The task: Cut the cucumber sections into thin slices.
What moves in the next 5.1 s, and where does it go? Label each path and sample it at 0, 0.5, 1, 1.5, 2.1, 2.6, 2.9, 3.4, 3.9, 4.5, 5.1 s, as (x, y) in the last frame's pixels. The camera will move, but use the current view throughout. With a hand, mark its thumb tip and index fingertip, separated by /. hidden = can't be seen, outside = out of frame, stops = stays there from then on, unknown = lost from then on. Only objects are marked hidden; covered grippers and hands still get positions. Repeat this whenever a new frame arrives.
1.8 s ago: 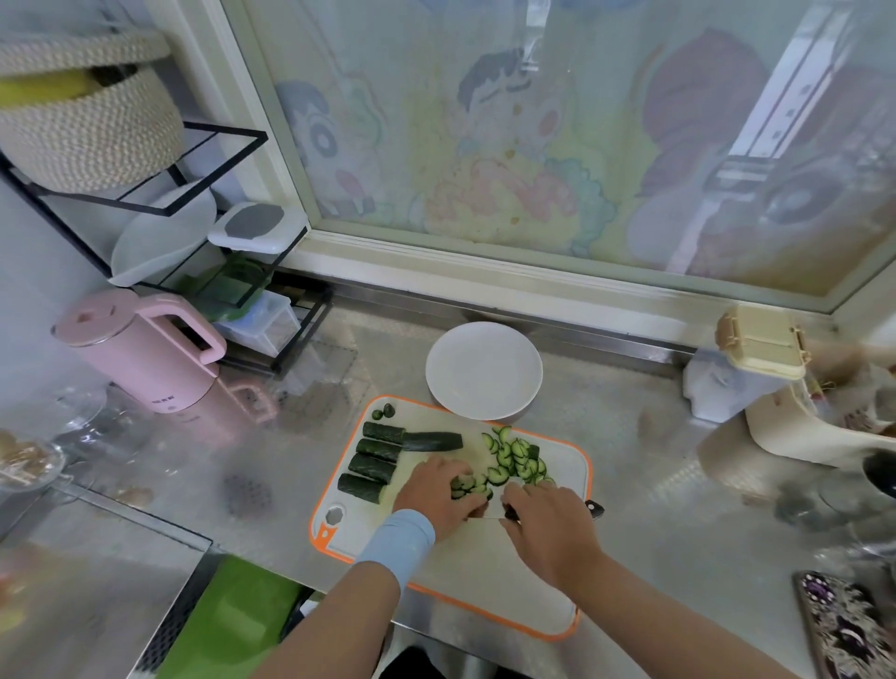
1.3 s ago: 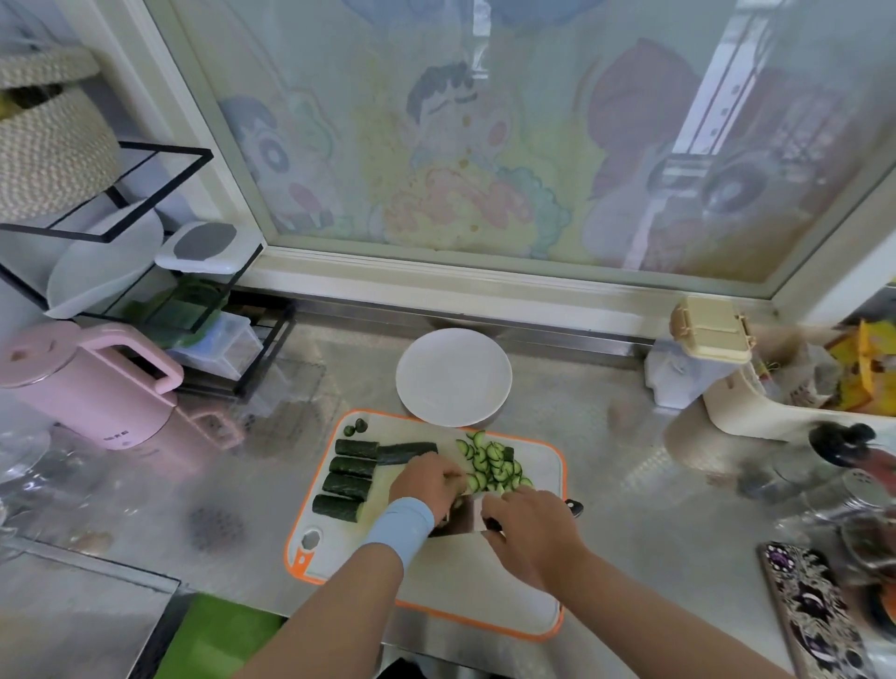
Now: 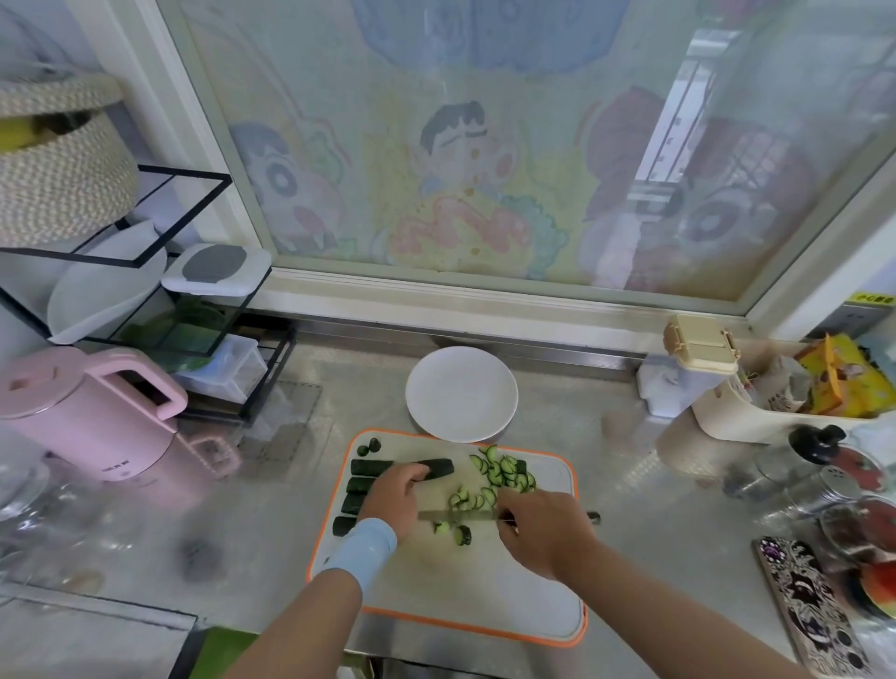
kitchen knife with black handle: (473, 517) (449, 537) (485, 506) (470, 493) (468, 484) (460, 495) (456, 503) (458, 508) (469, 514) stops
dark green cucumber section: (426, 469) (420, 468) (426, 466) (408, 465) (436, 530) (439, 528) (440, 528) (446, 527) (449, 525) stops
bunch of thin cucumber slices: (472, 500) (465, 505) (510, 493) (512, 486) stops
left hand: (403, 486)/(429, 469) (395, 474)/(406, 466) (417, 467)/(422, 452) (397, 476)/(401, 456) (423, 524)/(440, 503) (439, 534)/(437, 514) (444, 535)/(437, 522) (447, 541)/(456, 523) (448, 542)/(458, 522) (446, 543)/(454, 525) (454, 521)/(459, 526)
right hand: (503, 515)/(509, 515) (482, 560)/(492, 579) (516, 537)/(518, 563) (489, 521)/(489, 549) (495, 504)/(498, 518) (487, 520)/(477, 524) (486, 524)/(474, 515) (495, 524)/(479, 511) (505, 530)/(490, 518) (504, 528)/(490, 515) (493, 536)/(481, 515)

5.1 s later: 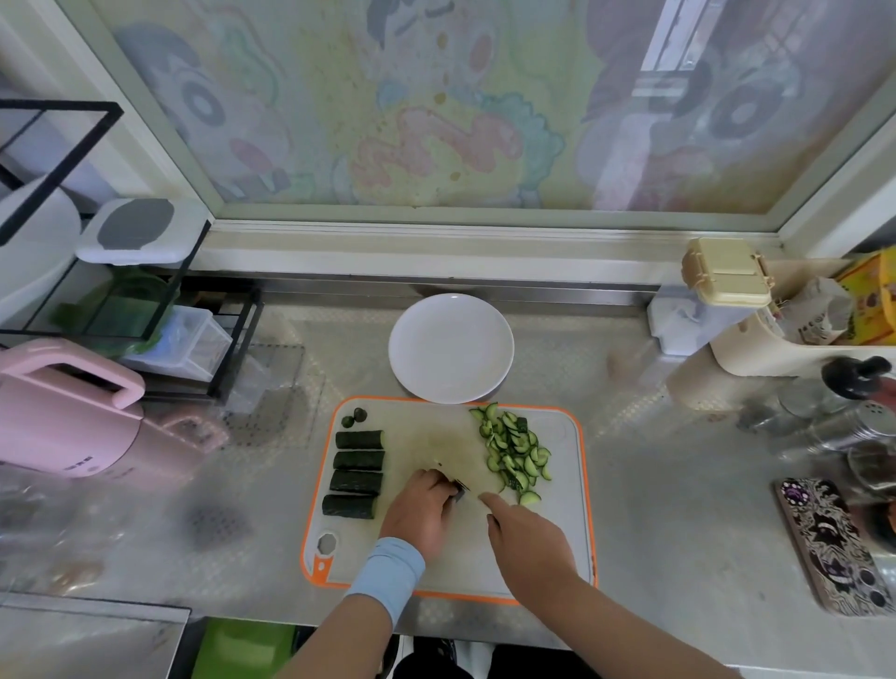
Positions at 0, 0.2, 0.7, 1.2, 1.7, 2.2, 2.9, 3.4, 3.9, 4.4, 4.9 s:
kitchen knife with black handle: (466, 490) (466, 493) (470, 496) (473, 476) (481, 499) (463, 482) (468, 489) (469, 497) (467, 494) (448, 476) (463, 494)
left hand: (452, 495)/(457, 498) (453, 495)/(460, 498) (452, 497)/(457, 498) (459, 523)/(467, 505) (463, 501)/(470, 503) (463, 509)/(470, 503) stops
right hand: (494, 511)/(480, 487) (498, 520)/(484, 494) (499, 520)/(487, 496) (508, 503)/(495, 485) (511, 526)/(500, 501) (500, 517)/(486, 501) (506, 520)/(495, 509) (497, 521)/(485, 503) (504, 524)/(494, 517) (485, 503)/(480, 501) (502, 528)/(500, 530)

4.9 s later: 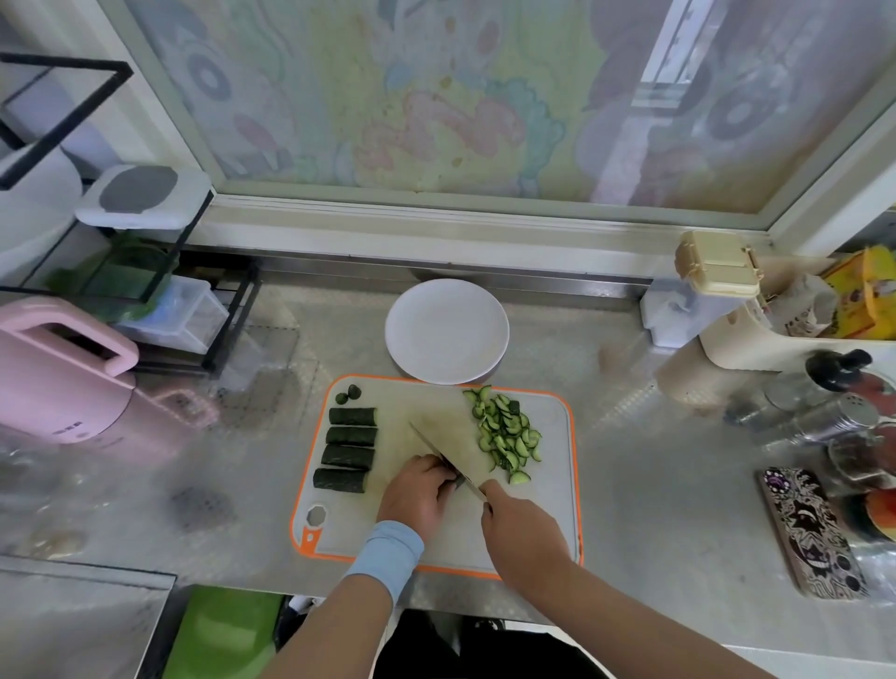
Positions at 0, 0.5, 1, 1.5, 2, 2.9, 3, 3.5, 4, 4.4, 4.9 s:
kitchen knife with black handle: (454, 468) (441, 457) (453, 469) (440, 456) (450, 471) (446, 472) (446, 473) (430, 459) (446, 475) (431, 462) (448, 479)
right hand: (492, 502)/(489, 504) (478, 488)/(473, 487) (489, 502)/(488, 506) (475, 491)/(473, 487) (485, 504)/(487, 508) (483, 508)/(486, 514) (483, 507)/(485, 508) (469, 489)/(468, 492) (481, 507)/(486, 514) (468, 494)/(469, 496) (482, 511)/(490, 522)

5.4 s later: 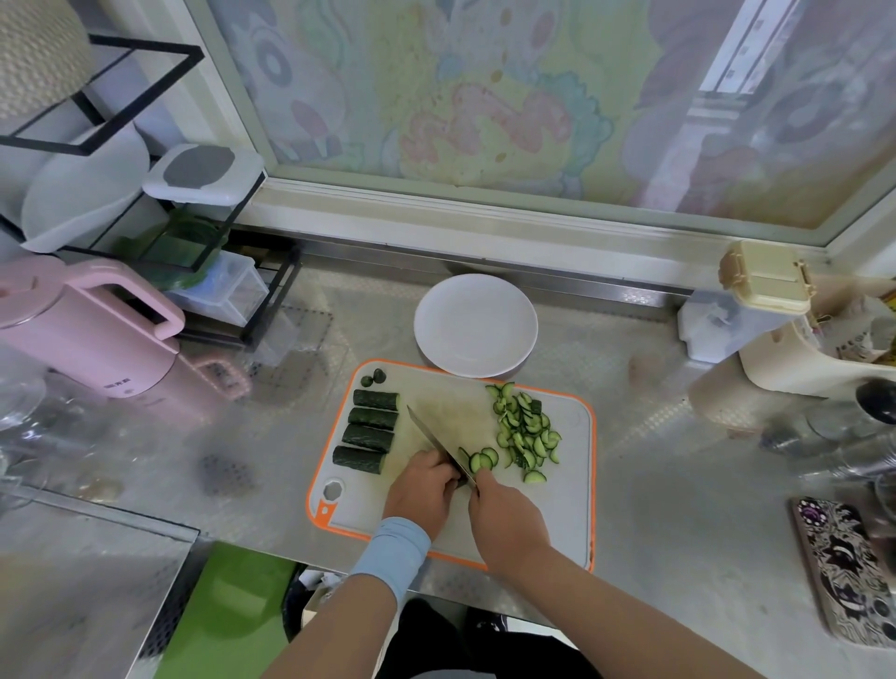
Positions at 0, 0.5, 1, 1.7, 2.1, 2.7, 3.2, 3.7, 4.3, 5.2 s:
kitchen knife with black handle: (447, 452) (461, 468) (444, 451) (454, 464) (443, 454) (449, 463) (441, 454) (444, 458) (446, 466) (444, 466)
right hand: (481, 488)/(481, 490) (493, 505)/(501, 513) (478, 486)/(479, 491) (486, 499)/(488, 502) (475, 488)/(479, 492) (483, 497)/(485, 498) (473, 487)/(478, 495) (476, 493)/(480, 500) (478, 503)/(482, 505) (478, 505)/(481, 510)

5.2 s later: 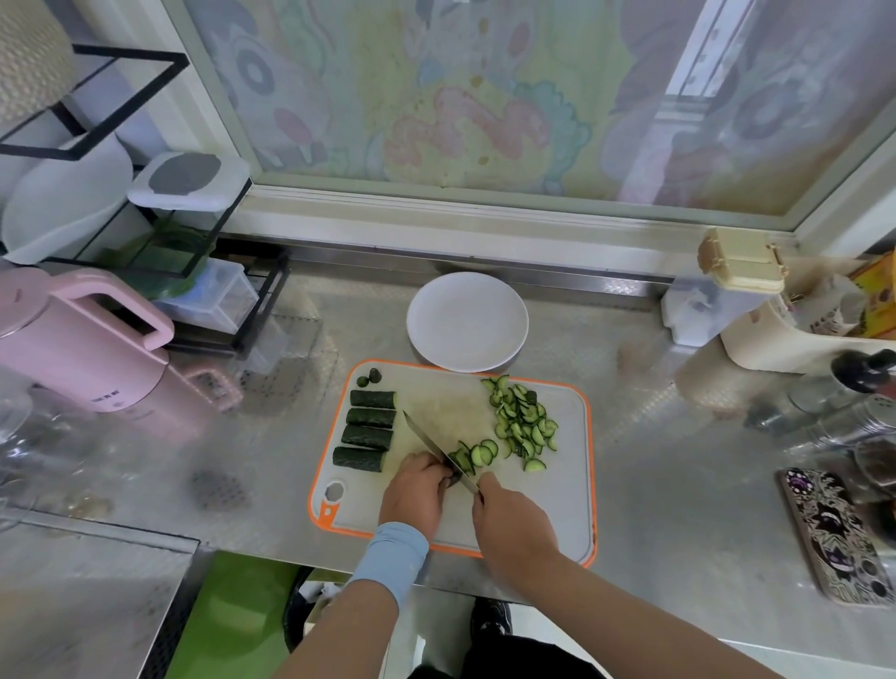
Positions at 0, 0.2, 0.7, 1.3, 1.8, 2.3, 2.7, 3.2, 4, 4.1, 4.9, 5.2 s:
kitchen knife with black handle: (447, 458) (457, 472) (451, 468) (458, 478) (444, 463) (455, 479) (443, 468) (450, 476) (441, 467) (444, 471) (438, 467) (449, 478)
left hand: (445, 475)/(450, 473) (444, 475)/(448, 476) (444, 474)/(450, 475) (444, 475)/(446, 478) (440, 478)/(448, 475) (438, 475)/(445, 475) (440, 476)/(444, 477) (438, 475)/(442, 477) (437, 483)/(440, 486) (437, 486)/(440, 487) (431, 491)/(439, 489) (429, 490)/(437, 489)
right hand: (482, 494)/(486, 499) (492, 504)/(499, 516) (489, 515)/(489, 510) (497, 515)/(501, 522) (484, 509)/(485, 506) (493, 515)/(499, 526) (484, 517)/(482, 508) (486, 517)/(493, 523) (477, 507)/(481, 510) (478, 508)/(486, 517) (478, 510)/(476, 510) (483, 512)/(491, 524)

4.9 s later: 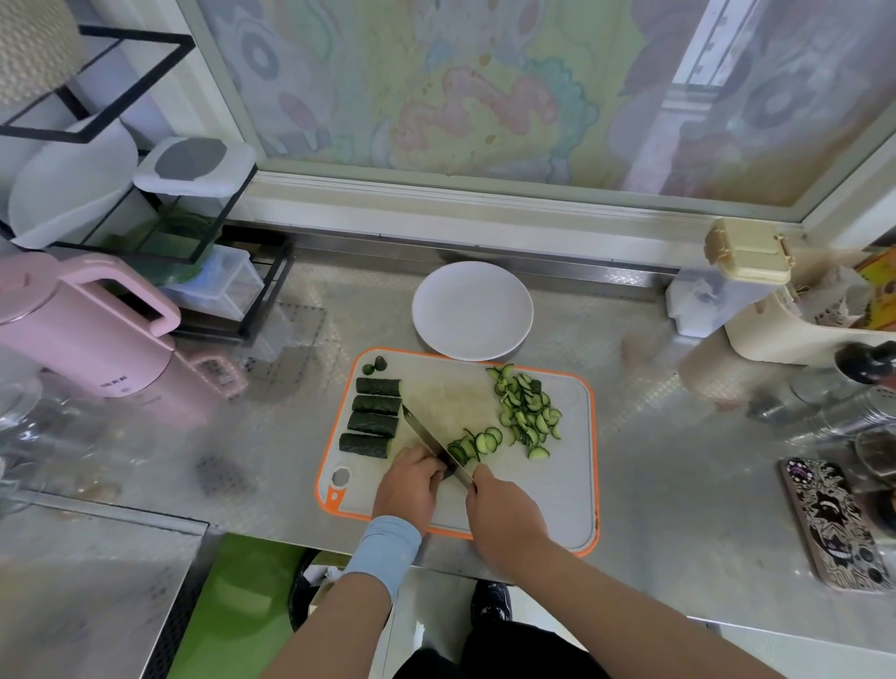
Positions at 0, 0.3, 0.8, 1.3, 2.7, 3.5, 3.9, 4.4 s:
right hand: (482, 496)/(481, 495) (488, 498)/(495, 509) (487, 507)/(489, 506) (480, 496)/(487, 507) (482, 502)/(486, 503) (484, 506)/(489, 512) (469, 495)/(472, 498) (482, 504)/(488, 514)

